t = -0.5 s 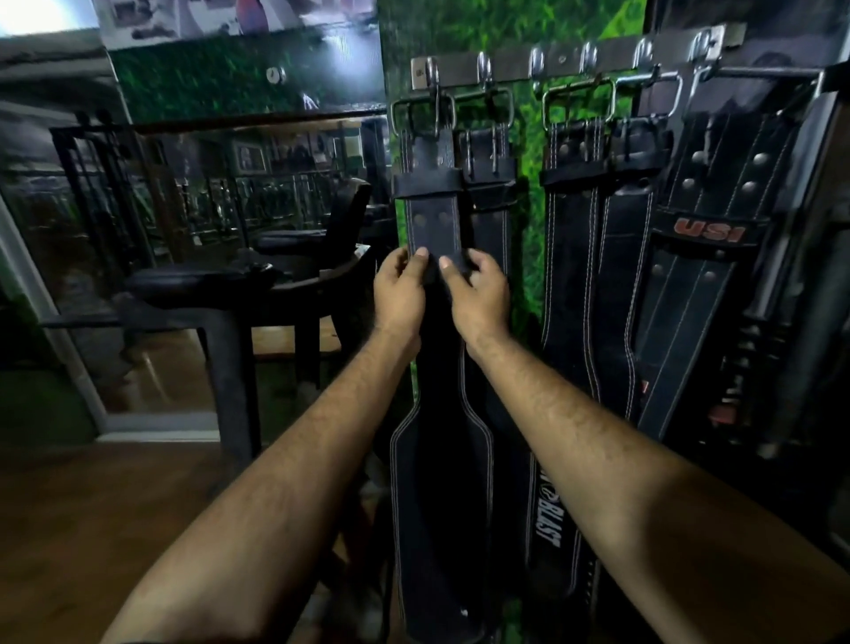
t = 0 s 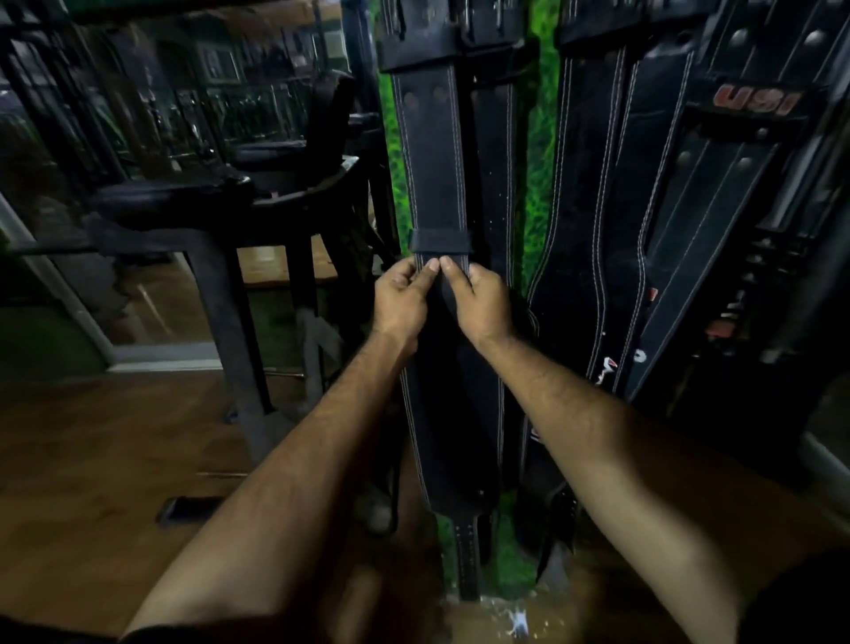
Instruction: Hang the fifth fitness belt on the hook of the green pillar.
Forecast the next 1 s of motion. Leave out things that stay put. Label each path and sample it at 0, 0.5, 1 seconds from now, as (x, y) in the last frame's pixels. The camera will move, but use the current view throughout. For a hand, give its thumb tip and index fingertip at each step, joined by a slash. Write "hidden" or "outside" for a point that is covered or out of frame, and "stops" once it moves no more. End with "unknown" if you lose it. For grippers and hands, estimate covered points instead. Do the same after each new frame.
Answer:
left hand: (436, 265)/(437, 279) (431, 353)/(425, 348) (435, 483)/(430, 463)
right hand: (445, 261)/(465, 294) (436, 350)/(472, 325) (443, 468)/(466, 458)

